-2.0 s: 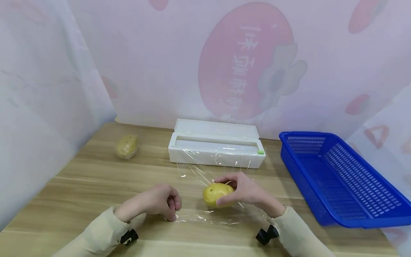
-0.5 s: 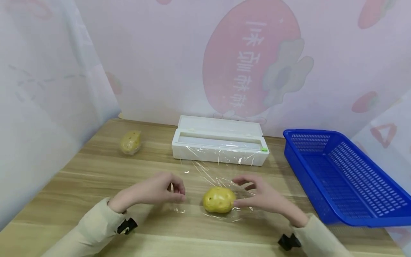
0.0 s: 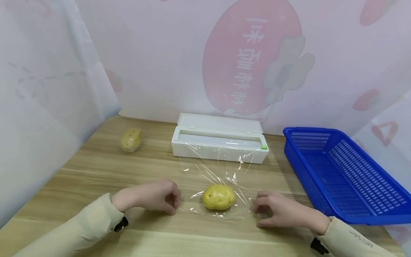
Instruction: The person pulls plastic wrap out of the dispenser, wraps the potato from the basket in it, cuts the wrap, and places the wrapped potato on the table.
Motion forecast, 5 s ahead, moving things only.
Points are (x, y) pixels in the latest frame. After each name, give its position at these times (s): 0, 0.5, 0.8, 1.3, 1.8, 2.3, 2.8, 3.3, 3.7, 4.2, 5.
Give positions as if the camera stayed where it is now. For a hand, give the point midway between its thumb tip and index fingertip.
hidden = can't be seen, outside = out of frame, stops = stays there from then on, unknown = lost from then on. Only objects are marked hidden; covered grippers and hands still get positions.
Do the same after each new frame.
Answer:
yellow potato: (219, 198) (219, 198) (219, 198) (219, 198) (219, 198) (217, 200) (218, 191) (218, 185) (218, 180) (218, 175) (217, 173)
clear plastic wrap sheet: (218, 183) (219, 184) (218, 183) (219, 184) (221, 183) (222, 182) (221, 177) (219, 172) (220, 170) (221, 165) (219, 165)
left hand: (167, 210) (166, 209) (165, 206) (164, 205) (200, 203) (209, 199) (208, 189) (206, 179) (209, 169) (206, 175) (208, 173)
right hand: (248, 217) (253, 220) (252, 219) (254, 222) (255, 219) (255, 212) (237, 198) (218, 188) (218, 181) (216, 177) (213, 176)

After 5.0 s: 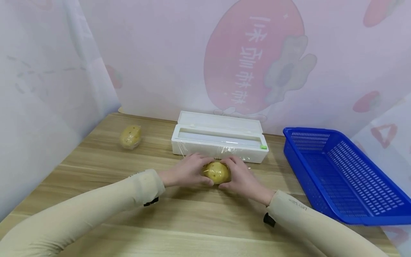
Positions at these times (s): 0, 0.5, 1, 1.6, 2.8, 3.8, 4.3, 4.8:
yellow potato: (216, 172) (218, 169) (218, 166) (218, 159) (219, 157) (218, 162) (218, 165) (221, 166)
clear plastic wrap sheet: (218, 163) (219, 162) (219, 160) (219, 156) (219, 154) (219, 159) (225, 163) (230, 165)
left hand: (207, 172) (208, 168) (207, 167) (208, 158) (207, 161) (205, 164) (206, 165) (216, 161)
right hand: (212, 175) (212, 171) (211, 168) (215, 160) (217, 163) (223, 159) (249, 145) (248, 147)

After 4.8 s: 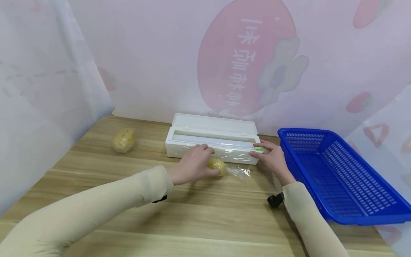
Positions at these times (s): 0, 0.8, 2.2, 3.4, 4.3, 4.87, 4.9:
clear plastic wrap sheet: (223, 166) (213, 165) stops
green slide cutter: (259, 149) (260, 150) (245, 147) (171, 139) (171, 139) hidden hidden
left hand: (210, 163) (251, 148) (236, 149) (162, 141) (162, 141) (177, 144) (177, 144)

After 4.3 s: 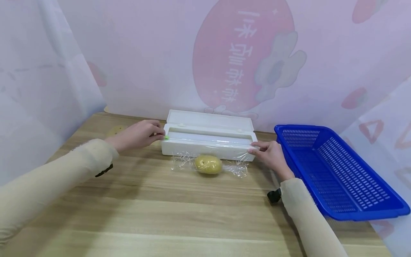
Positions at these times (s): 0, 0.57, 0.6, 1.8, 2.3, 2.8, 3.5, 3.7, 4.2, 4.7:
left hand: (157, 139) (173, 142) (173, 142) (170, 143) (168, 149) (170, 147) (166, 164) (167, 168) (173, 170) (173, 169)
right hand: (242, 148) (242, 146) (243, 146) (240, 159) (240, 162) (240, 160) (235, 168) (230, 171) stops

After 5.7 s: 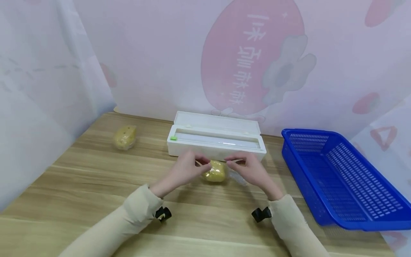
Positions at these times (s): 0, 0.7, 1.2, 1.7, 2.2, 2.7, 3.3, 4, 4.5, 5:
yellow potato: (214, 171) (213, 174) (214, 177) (214, 177) (214, 177) (213, 177) (210, 179) (215, 177) (214, 177) (214, 180)
clear plastic wrap sheet: (215, 172) (216, 180) (216, 186) (215, 186) (214, 186) (214, 185) (214, 181) (217, 174) (215, 175) (214, 177)
left hand: (203, 165) (203, 166) (205, 171) (205, 171) (204, 169) (203, 171) (206, 186) (209, 174) (206, 165) (205, 168)
right hand: (219, 161) (208, 166) (205, 172) (208, 169) (216, 192) (210, 194) (212, 178) (207, 171) stops

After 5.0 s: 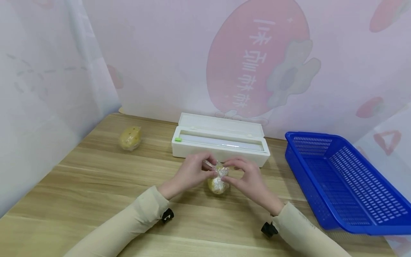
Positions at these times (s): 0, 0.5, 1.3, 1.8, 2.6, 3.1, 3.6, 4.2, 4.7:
clear plastic wrap sheet: (218, 178) (217, 179) (219, 182) (217, 181) (220, 187) (221, 185) (222, 184) (223, 181) (222, 181)
left hand: (209, 170) (209, 171) (212, 178) (210, 179) (210, 170) (209, 175) (212, 181) (214, 187) (214, 180)
right hand: (214, 172) (212, 175) (213, 175) (213, 176) (214, 176) (223, 188) (222, 200) (216, 175) (215, 171)

